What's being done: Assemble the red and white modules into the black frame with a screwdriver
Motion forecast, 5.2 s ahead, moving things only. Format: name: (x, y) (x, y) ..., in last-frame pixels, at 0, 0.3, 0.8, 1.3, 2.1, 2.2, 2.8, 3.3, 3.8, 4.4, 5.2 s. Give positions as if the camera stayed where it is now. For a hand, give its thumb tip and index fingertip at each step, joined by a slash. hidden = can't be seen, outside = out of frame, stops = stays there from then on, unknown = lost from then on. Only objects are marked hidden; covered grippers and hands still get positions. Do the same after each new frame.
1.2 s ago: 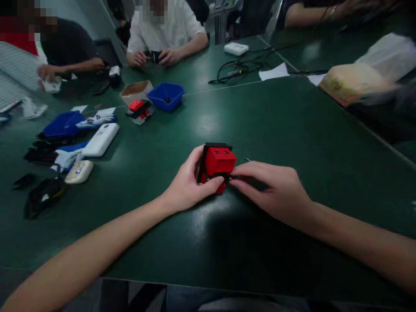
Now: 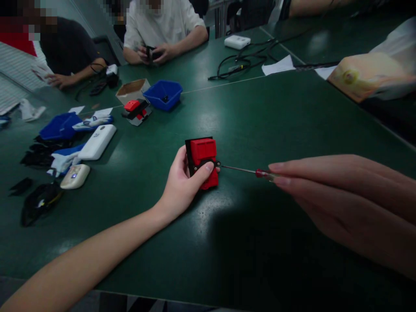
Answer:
screwdriver with translucent handle: (257, 172) (267, 183) hidden hidden (269, 192) (271, 191) (270, 190) (268, 188) (270, 189) (277, 193) (245, 208)
left hand: (214, 164)/(203, 151) (215, 164)/(204, 151) (218, 164)/(206, 150) (219, 166)/(206, 150) (222, 168)/(209, 150) (222, 168)/(209, 150) (221, 169)/(209, 152) (219, 167)/(208, 151) (219, 168)/(207, 152) (220, 169)/(208, 152) (225, 174)/(210, 150)
right hand: (312, 204)/(271, 191) (332, 251)/(284, 216) unknown

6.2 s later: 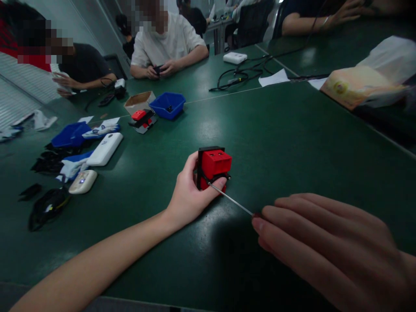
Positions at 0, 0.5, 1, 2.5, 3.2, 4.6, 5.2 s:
red module assembly in black frame: (214, 169) (224, 171) (224, 174) (227, 172) (223, 173) (164, 139) (122, 143)
screwdriver with translucent handle: (250, 212) (250, 211) (250, 210) (250, 209) (248, 208) (249, 153) (251, 145)
left hand: (228, 178)/(212, 155) (229, 179)/(213, 156) (227, 178)/(213, 157) (226, 177)/(212, 156) (226, 176)/(212, 156) (174, 141)/(161, 128) (124, 141)/(121, 138)
right hand: (275, 245)/(251, 232) (269, 241)/(250, 229) (268, 238)/(252, 227) (263, 226)/(261, 219) (263, 227)/(253, 218) (256, 159)/(247, 158) (257, 150)/(249, 149)

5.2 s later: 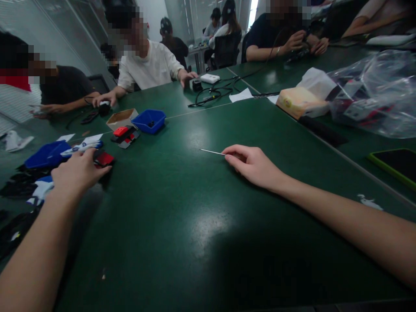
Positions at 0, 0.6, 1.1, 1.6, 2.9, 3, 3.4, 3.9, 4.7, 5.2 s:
screwdriver with translucent handle: (221, 154) (206, 213) (222, 241) (222, 237) (223, 191) (223, 188) (222, 193) (228, 186) (228, 190) (224, 189)
black rectangular frame: (126, 135) (126, 135) (126, 135) (126, 135) (126, 115) (150, 135) (212, 191) (221, 199) stops
left hand: (107, 158)/(103, 155) (220, 253)/(232, 215) (212, 274)/(234, 240) (213, 273)/(237, 239) (141, 119)/(129, 112) (150, 127)/(152, 128) (203, 177)/(202, 163) (213, 200)/(218, 196) (137, 133)/(125, 132) (138, 133)/(126, 145)
right hand: (225, 158)/(221, 158) (209, 204)/(202, 206) (212, 231)/(206, 225) (213, 229)/(213, 220) (212, 194)/(212, 191) (211, 192)/(204, 173) (216, 191)/(218, 196) (218, 188)/(238, 196) (218, 193)/(231, 200) (216, 193)/(231, 201)

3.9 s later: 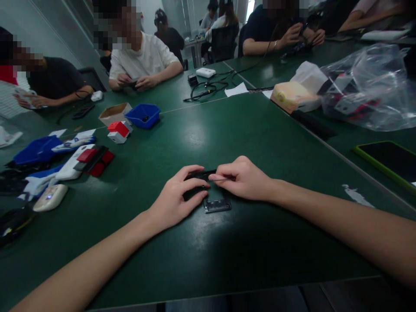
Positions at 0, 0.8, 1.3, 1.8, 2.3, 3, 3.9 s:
screwdriver with translucent handle: (220, 179) (219, 183) (216, 182) (216, 178) (231, 166) (238, 158) (234, 164)
black rectangular frame: (213, 192) (213, 192) (213, 192) (213, 192) (233, 190) stops
red and white module: (120, 131) (118, 131) (123, 128) (135, 144) (202, 175) (192, 182) (182, 193)
left hand: (205, 193)/(210, 189) (130, 128)/(118, 127) (131, 128)/(118, 140) (144, 149)/(132, 146) (203, 194)/(199, 166) (210, 218)/(207, 169) (213, 221)/(209, 173)
right hand: (210, 181)/(229, 189) (209, 186)/(223, 193) (208, 186)/(223, 193) (210, 179)/(227, 189) (217, 164)/(242, 176) (220, 160)/(243, 176) (224, 168)/(219, 161)

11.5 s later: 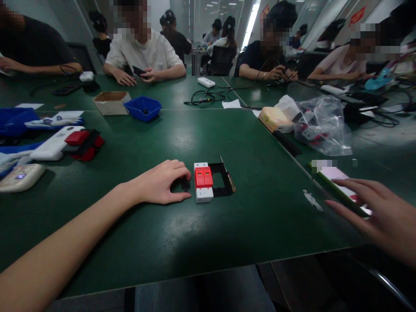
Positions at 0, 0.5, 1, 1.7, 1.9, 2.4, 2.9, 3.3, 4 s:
black rectangular frame: (220, 179) (220, 179) (220, 179) (220, 179) (220, 179) (222, 176) (220, 177) (228, 155) (209, 174)
left hand: (189, 196)/(188, 183) (189, 196)/(188, 184) (192, 194)/(191, 181) (195, 202)/(193, 168) (201, 205)/(199, 159) (204, 203)/(207, 162) (199, 199)/(209, 173) (204, 205)/(209, 167) (207, 203)/(203, 155)
right hand: (323, 207)/(318, 187) (310, 148)/(305, 154) (220, 163)/(205, 152) (214, 169)/(210, 168) (218, 171)/(217, 170) (217, 162)/(216, 164) (215, 160)/(212, 162) (227, 137)/(224, 143) (211, 196)/(203, 183)

